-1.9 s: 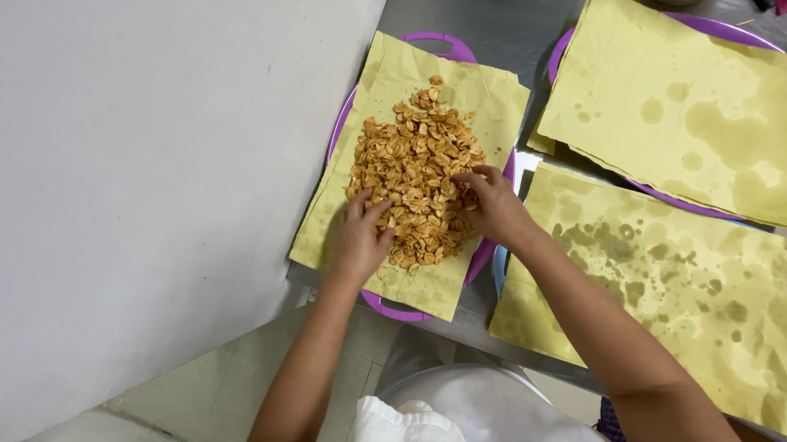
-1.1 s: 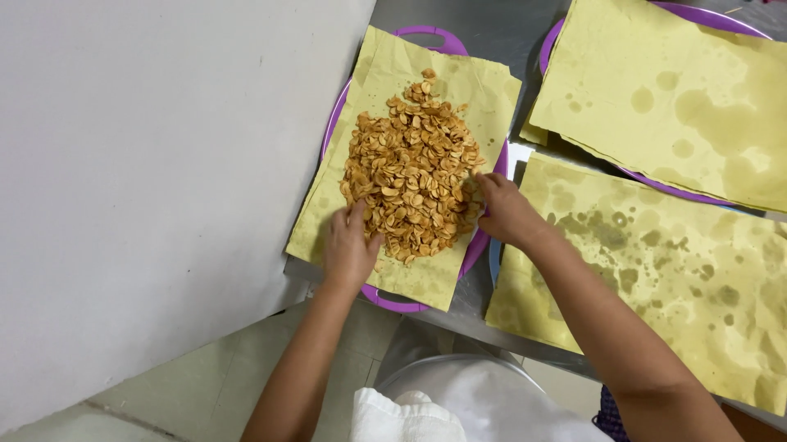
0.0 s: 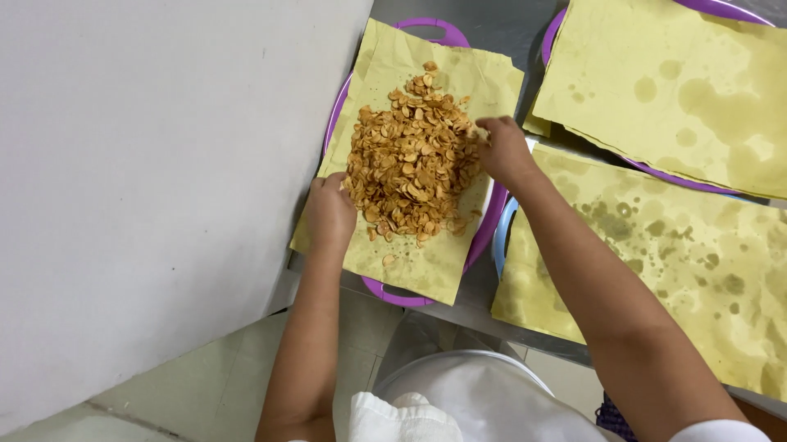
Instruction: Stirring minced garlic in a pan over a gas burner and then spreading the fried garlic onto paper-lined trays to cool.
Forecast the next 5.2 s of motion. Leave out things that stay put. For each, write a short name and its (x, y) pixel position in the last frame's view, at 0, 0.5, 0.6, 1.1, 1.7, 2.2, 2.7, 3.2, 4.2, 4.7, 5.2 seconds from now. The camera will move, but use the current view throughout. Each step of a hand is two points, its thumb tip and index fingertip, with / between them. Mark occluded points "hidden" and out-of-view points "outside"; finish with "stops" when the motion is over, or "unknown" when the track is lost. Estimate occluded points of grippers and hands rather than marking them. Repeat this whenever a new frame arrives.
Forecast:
small clump of fried garlic chips: hidden (460, 167) (466, 182) (473, 213) (460, 221) (405, 205) (402, 206) (400, 206) (395, 190) hidden hidden
left hand: (344, 193)/(344, 178) (372, 188)/(374, 169) (387, 212)/(387, 207) (405, 220)/(399, 220) (396, 217)/(396, 206) (400, 211)/(404, 199) (400, 211)/(398, 207) (397, 209)/(398, 211) (394, 195)/(396, 195) (375, 219)/(374, 215) (408, 171)/(411, 153)
right hand: (482, 145)/(477, 124) (458, 177)/(447, 148) (458, 189)/(450, 164) (466, 216)/(462, 197) (445, 222)/(444, 202) (409, 209)/(407, 204) (409, 208)/(404, 201) (407, 212)/(407, 206) (404, 193)/(402, 190) (422, 204)/(414, 192) (453, 220)/(448, 209)

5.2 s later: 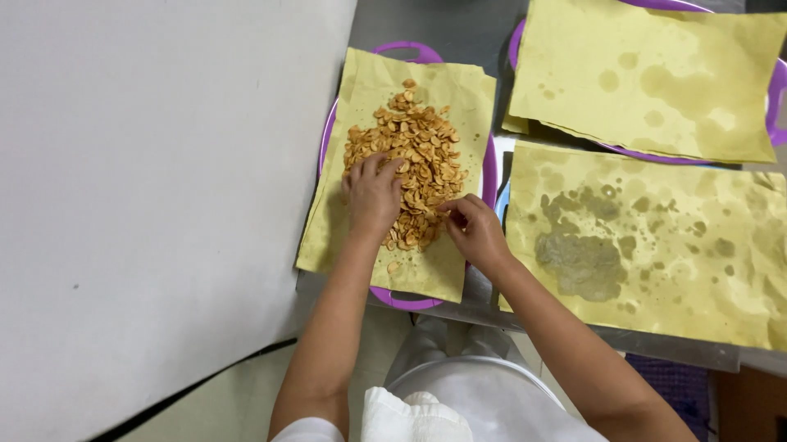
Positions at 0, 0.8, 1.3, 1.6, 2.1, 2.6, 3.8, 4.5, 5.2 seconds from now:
left hand: (399, 180)/(400, 163) (399, 245)/(398, 234) (513, 265)/(501, 267) (598, 263)/(604, 241) outside outside outside outside outside
right hand: (448, 220)/(442, 210) (627, 284)/(627, 263) outside outside outside outside outside outside outside

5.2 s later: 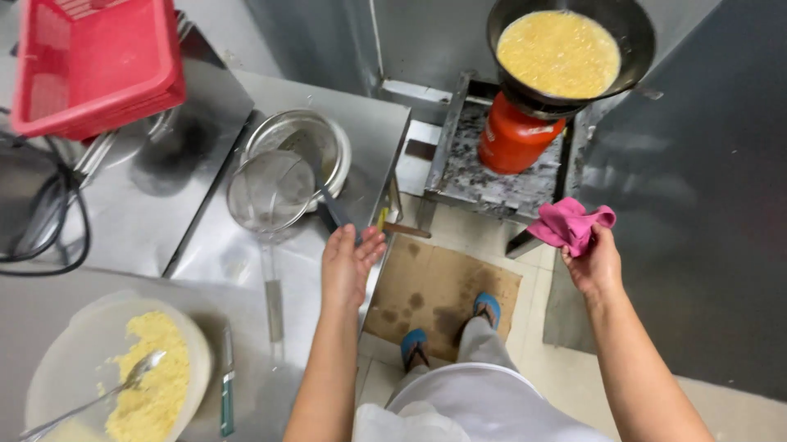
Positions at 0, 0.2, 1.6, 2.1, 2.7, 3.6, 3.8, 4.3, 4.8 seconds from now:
pink cloth: (569, 225) (603, 193) (627, 103) stops
grey slotted spatula: (326, 198) (324, 188) (549, 63) (563, 42) outside (562, 47) (564, 26) (580, 50) (588, 19)
left hand: (347, 228)/(353, 226) (337, 212)/(341, 208) (505, 93)/(501, 97) (518, 79)/(518, 81) (532, 37)/(534, 32) (510, 76)/(515, 79) (512, 42)/(513, 50) (524, 80)/(533, 79) (553, 55)/(553, 52)
right hand: (593, 218)/(584, 224) (626, 188)/(616, 193) (641, 89)/(638, 96) (639, 92)/(637, 97) (637, 91)/(634, 98) (634, 93)/(631, 100) (634, 92)/(632, 98) stops

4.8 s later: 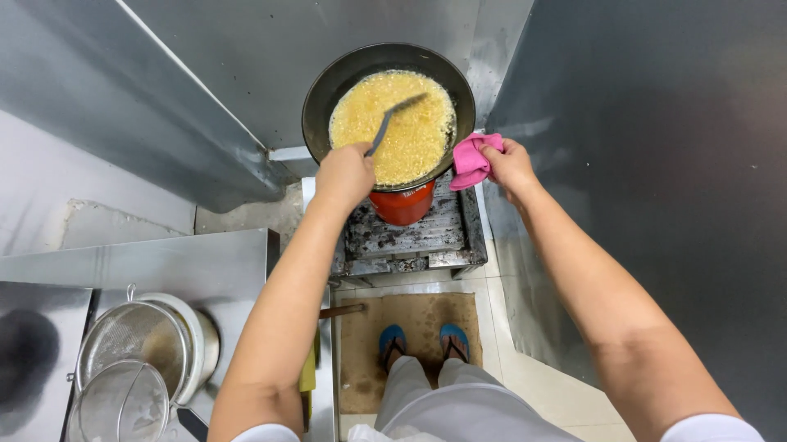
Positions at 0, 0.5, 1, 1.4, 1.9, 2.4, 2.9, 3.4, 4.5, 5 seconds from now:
grey slotted spatula: (387, 118) (396, 107) (404, 154) (348, 174) (375, 148) (388, 117) (347, 136) (344, 172) (380, 119) (347, 155)
left hand: (370, 161)/(373, 151) (388, 160)/(390, 147) (370, 200)/(378, 186) (303, 216)/(311, 212) (338, 206)/(350, 187) (357, 173)/(366, 154) (321, 187)/(326, 182) (310, 224)/(315, 206) (351, 176)/(359, 158) (323, 210)/(326, 209)

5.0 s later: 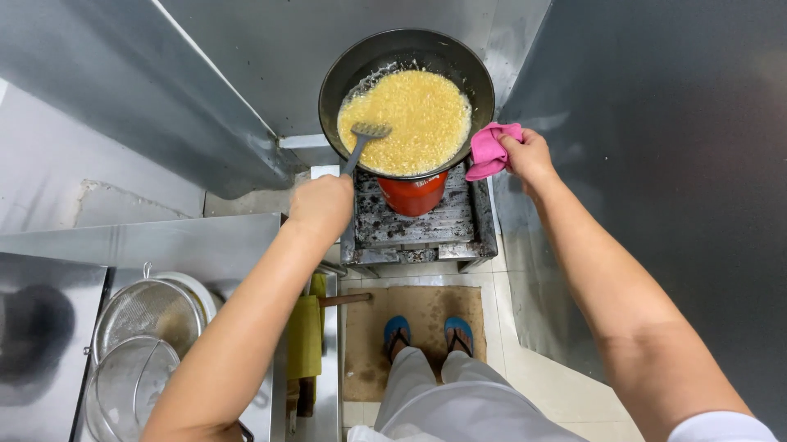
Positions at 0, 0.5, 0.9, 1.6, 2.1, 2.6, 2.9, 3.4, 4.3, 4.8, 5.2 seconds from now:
grey slotted spatula: (362, 141) (366, 174) (395, 142) (423, 109) (400, 158) (390, 162) (388, 148) (390, 154) (406, 149) (412, 134) (413, 138)
left hand: (335, 196)/(338, 195) (321, 210)/(326, 210) (359, 199)/(369, 183) (408, 171)/(414, 152) (357, 195)/(367, 182) (351, 212)/(364, 191) (365, 203)/(370, 191) (377, 208)/(378, 207) (396, 199)/(394, 203) (394, 192)/(395, 186) (397, 195)/(398, 194)

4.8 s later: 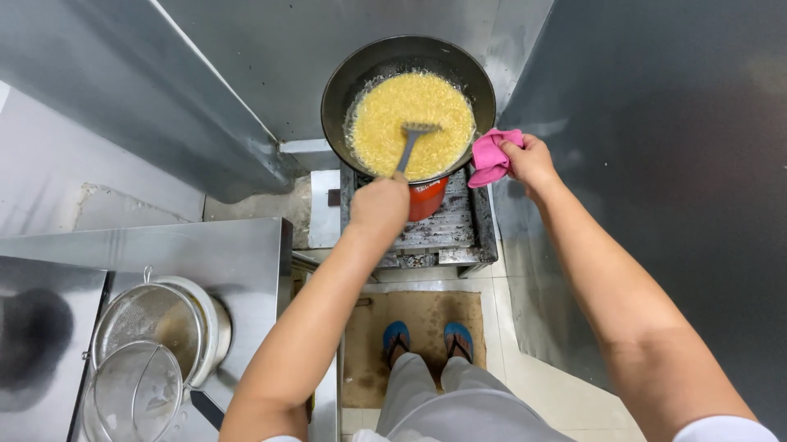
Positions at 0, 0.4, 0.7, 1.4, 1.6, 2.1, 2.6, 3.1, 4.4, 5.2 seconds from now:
grey slotted spatula: (412, 138) (413, 142) (404, 158) (359, 116) (333, 124) (387, 158) (392, 152) (383, 172) (383, 149) (379, 141)
left hand: (394, 194)/(395, 189) (398, 198)/(398, 196) (394, 211)/(392, 213) (339, 156)/(343, 147) (321, 162)/(320, 155) (348, 185)/(356, 181) (345, 187)/(354, 180) (344, 224)/(354, 212) (375, 202)/(375, 200) (375, 192)/(372, 194)

